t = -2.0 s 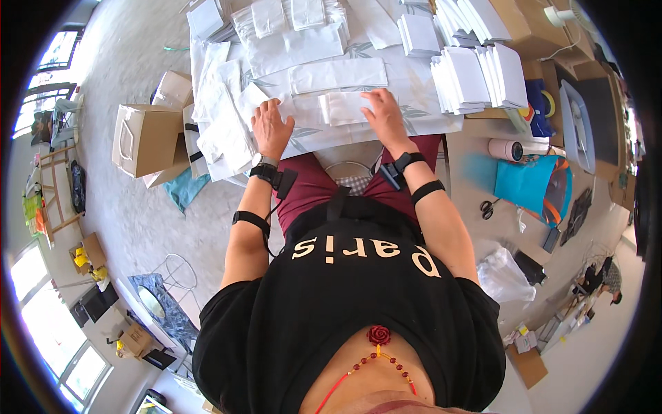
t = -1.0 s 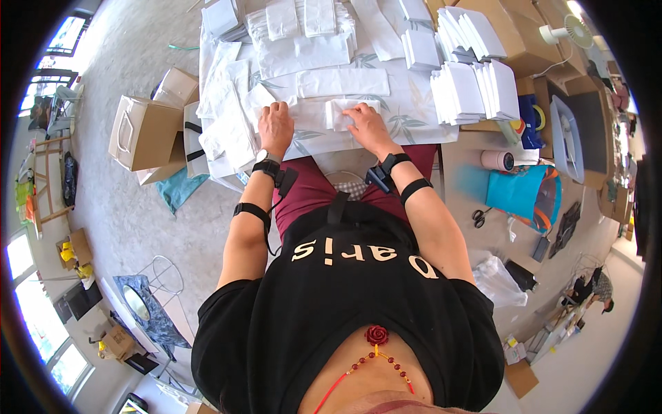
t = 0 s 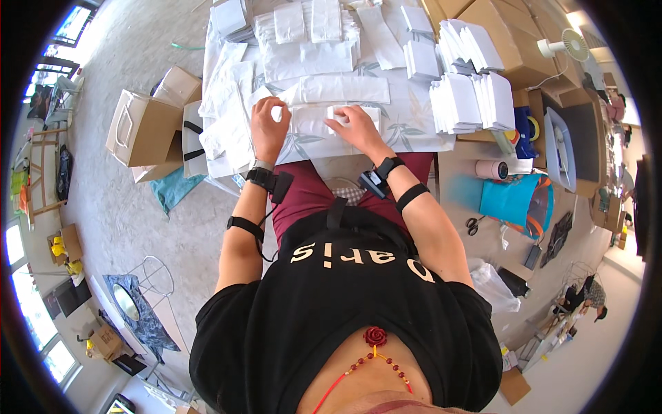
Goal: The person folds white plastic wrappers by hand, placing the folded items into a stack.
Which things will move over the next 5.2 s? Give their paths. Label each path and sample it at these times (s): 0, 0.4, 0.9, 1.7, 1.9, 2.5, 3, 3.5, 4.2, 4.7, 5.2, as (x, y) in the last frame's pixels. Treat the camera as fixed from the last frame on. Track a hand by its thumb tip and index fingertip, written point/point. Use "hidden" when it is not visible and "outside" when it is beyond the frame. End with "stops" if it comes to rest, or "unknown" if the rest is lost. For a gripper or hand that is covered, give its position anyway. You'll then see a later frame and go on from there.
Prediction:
white plastic wrapper: (312, 120) (323, 99) (360, 113) (362, 122) (362, 121) (359, 120) (362, 120) stops
left hand: (285, 110)/(283, 106) (321, 121)/(289, 94) (315, 131)/(308, 116) (317, 133)/(315, 125) (317, 133)/(314, 124) (318, 133)/(316, 125) (312, 130)/(308, 124) (318, 119)/(312, 116) (345, 123)/(337, 120) (350, 117)/(344, 113) (357, 136)/(348, 109)
right hand: (329, 121)/(336, 116) (342, 90)/(342, 89) (405, 105)/(401, 105) (411, 124)/(411, 122) (411, 126)/(417, 121) (367, 120)/(369, 110) (343, 124)/(343, 114) (337, 130)/(336, 110) (349, 129)/(350, 108) (371, 121)/(378, 111) (373, 121)/(378, 109)

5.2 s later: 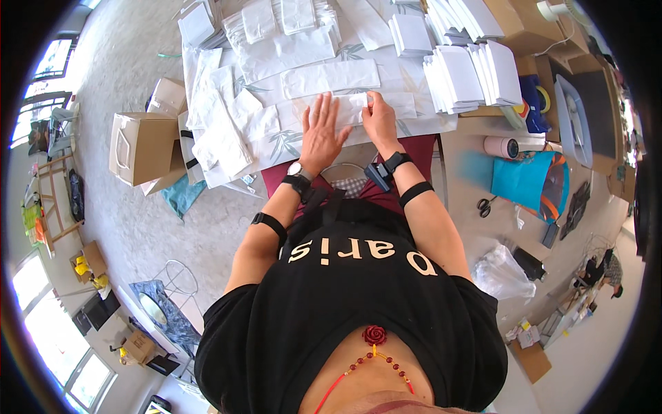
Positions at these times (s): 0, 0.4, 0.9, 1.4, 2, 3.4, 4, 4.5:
white plastic wrapper: (354, 108) (361, 106) (388, 107) stops
white plastic wrapper: (330, 77) (330, 77) (321, 79) (320, 78) (255, 58) (327, 107) stops
left hand: (347, 127)/(334, 99) (349, 136)/(344, 107) (357, 84)/(356, 81) (355, 78)/(351, 77) (249, 60)/(250, 57) (324, 111)/(322, 108) (329, 111)/(325, 104) (321, 107)/(318, 104)
right hand: (365, 107)/(369, 93) (359, 112)/(356, 102) (349, 118)/(346, 111) (350, 118)/(347, 112) (352, 114)/(349, 105) (333, 110)/(334, 108) (334, 107)/(336, 105) (338, 105)/(338, 104)

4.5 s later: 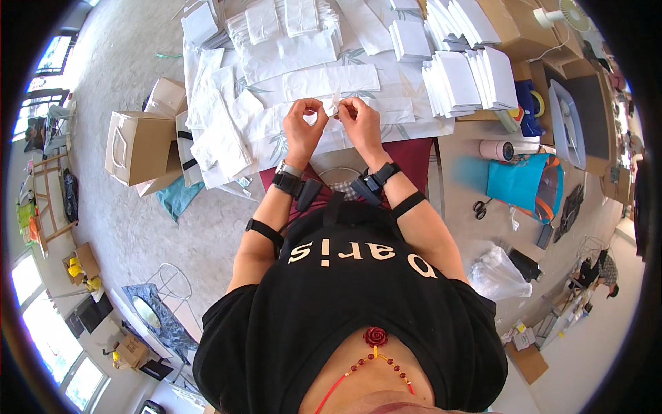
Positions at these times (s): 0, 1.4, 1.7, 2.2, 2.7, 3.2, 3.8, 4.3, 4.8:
white plastic wrapper: (332, 107) (329, 106) (331, 106) (325, 110) (330, 111) (334, 111) (312, 113) stops
left hand: (323, 109)/(321, 106) (323, 106)/(319, 102) (325, 109)/(323, 104) (298, 107)/(297, 104) (311, 110)/(312, 110) (319, 118)/(319, 115) (261, 118)/(261, 116) (284, 122)/(266, 119) (283, 127)/(268, 125)
right hand: (340, 107)/(340, 106) (338, 106)/(337, 104) (337, 106)/(338, 102) (352, 110)/(351, 108) (345, 111)/(350, 106) (351, 105)/(349, 110) (361, 109)/(360, 110) (364, 114)/(365, 112) (366, 113)/(371, 108)

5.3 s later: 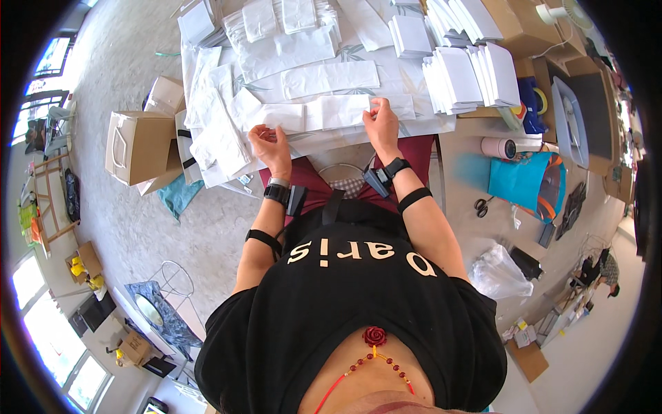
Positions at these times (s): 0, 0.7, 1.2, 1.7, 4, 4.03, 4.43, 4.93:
white plastic wrapper: (399, 106) (389, 108) (387, 109) (387, 109) (345, 110) (344, 110) (337, 111) (332, 111)
white plastic wrapper: (311, 114) (306, 116) (306, 116) (306, 116) (306, 116) (306, 116) (306, 116) (270, 123)
left hand: (279, 127)/(265, 126) (344, 117)/(347, 107) (364, 119)/(363, 99) (363, 117)/(360, 97) (327, 111)/(318, 111) (326, 112)/(316, 111) (261, 120)/(243, 118) (255, 118)/(248, 118)
right hand: (365, 112)/(374, 102) (406, 110)/(418, 105) (405, 110)/(410, 110) (405, 111)/(419, 107) (365, 115)/(365, 100) (365, 116)/(365, 101) (357, 118)/(358, 101) (336, 117)/(337, 105)

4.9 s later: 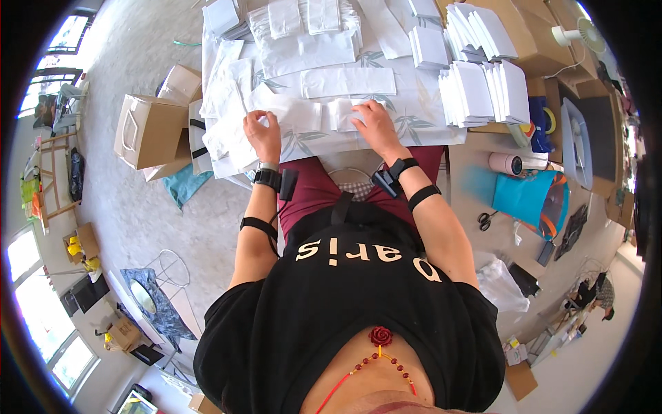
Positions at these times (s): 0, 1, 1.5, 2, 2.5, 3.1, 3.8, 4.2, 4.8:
white plastic wrapper: (302, 113) (367, 104) (369, 114) stops
left hand: (272, 113)/(264, 113) (323, 128)/(313, 112) (321, 127)/(317, 118) (320, 128)/(316, 119) (321, 128)/(318, 119) (317, 125)/(311, 119) (338, 116)/(331, 116) (363, 120)/(349, 112) (352, 109)/(353, 107)
right hand: (351, 120)/(354, 108) (419, 96)/(419, 92) (419, 116)/(424, 103) (425, 123)/(428, 105) (404, 118)/(406, 105) (343, 120)/(342, 108) (338, 125)/(338, 106) (366, 117)/(367, 96) (364, 120)/(362, 106)

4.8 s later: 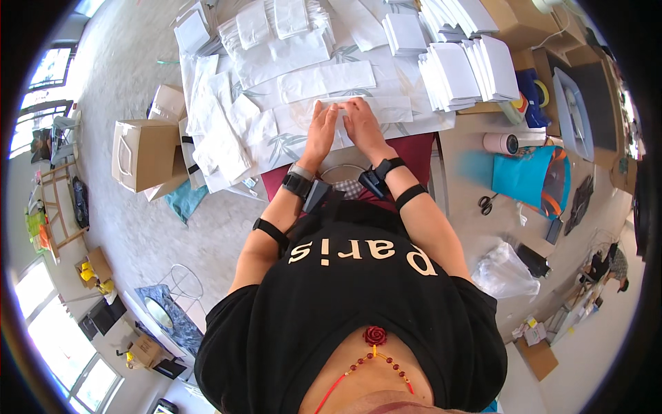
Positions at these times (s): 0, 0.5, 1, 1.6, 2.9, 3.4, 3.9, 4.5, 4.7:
white plastic wrapper: (352, 109) (383, 109) stops
white plastic wrapper: (327, 80) (316, 82) (315, 82) (309, 81) (301, 71) (305, 71) (315, 83) stops
left hand: (332, 107)/(334, 105) (357, 83)/(355, 79) (357, 79)/(353, 77) (343, 70)/(342, 72) (301, 84)/(300, 81) (302, 85)/(300, 81) (307, 84)/(304, 79) stops
right hand: (347, 117)/(343, 103) (346, 122)/(344, 107) (346, 120)/(340, 109) (346, 118)/(341, 107) (309, 90)/(304, 76) (309, 86)/(306, 77) (319, 81)/(320, 77) (319, 83)/(322, 81) (323, 82)/(325, 80)

